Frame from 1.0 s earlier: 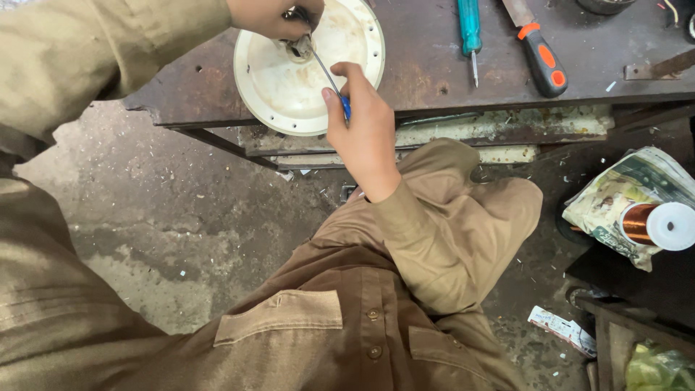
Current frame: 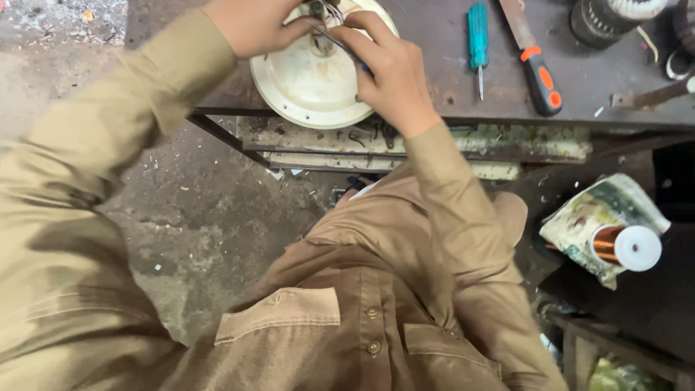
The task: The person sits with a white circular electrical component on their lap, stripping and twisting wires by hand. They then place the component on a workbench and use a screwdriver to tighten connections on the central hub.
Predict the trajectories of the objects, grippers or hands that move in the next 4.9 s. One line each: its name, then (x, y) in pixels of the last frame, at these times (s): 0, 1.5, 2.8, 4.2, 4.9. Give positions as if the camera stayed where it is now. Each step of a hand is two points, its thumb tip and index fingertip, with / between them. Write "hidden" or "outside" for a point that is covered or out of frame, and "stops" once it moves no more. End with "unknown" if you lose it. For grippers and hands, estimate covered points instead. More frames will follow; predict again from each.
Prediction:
blue-handled screwdriver: (354, 56) (340, 48) (328, 78) (330, 87) (323, 81)
white circular fan motor housing: (324, 61) (311, 67) stops
left hand: (316, 31)/(321, 2) (322, 72)/(312, 61) (310, 63)/(298, 45) (309, 59)/(299, 46) (318, 61)/(299, 50)
right hand: (356, 55)/(337, 30) (341, 58)/(337, 36) (332, 67)/(329, 56) (345, 73)/(330, 51) (337, 68)/(332, 54)

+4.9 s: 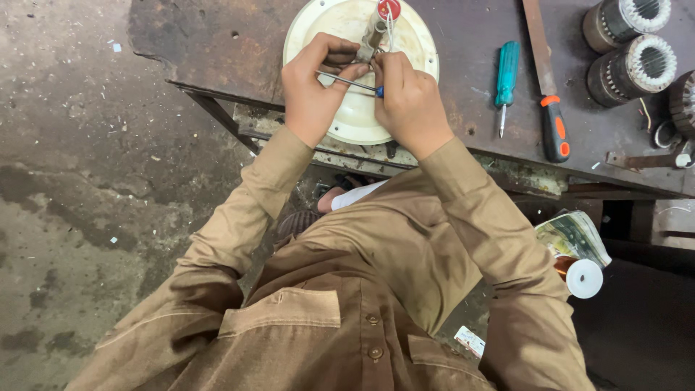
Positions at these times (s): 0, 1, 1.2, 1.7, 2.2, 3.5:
blue-handled screwdriver: (364, 86) (388, 92) (443, 95) (403, 112) (400, 115) (405, 109)
white circular fan motor housing: (361, 67) (367, 72) (370, 72) (374, 67) (369, 67) (375, 65)
left hand: (365, 65)/(350, 50) (359, 68)/(401, 51) (362, 72)/(392, 49) (368, 73)/(389, 45) (366, 71)/(386, 35) (368, 69)/(386, 44)
right hand: (380, 77)/(381, 62) (390, 89)/(405, 74) (411, 90)/(424, 97) (398, 121)/(405, 98) (399, 128)/(405, 108) (402, 107)/(420, 109)

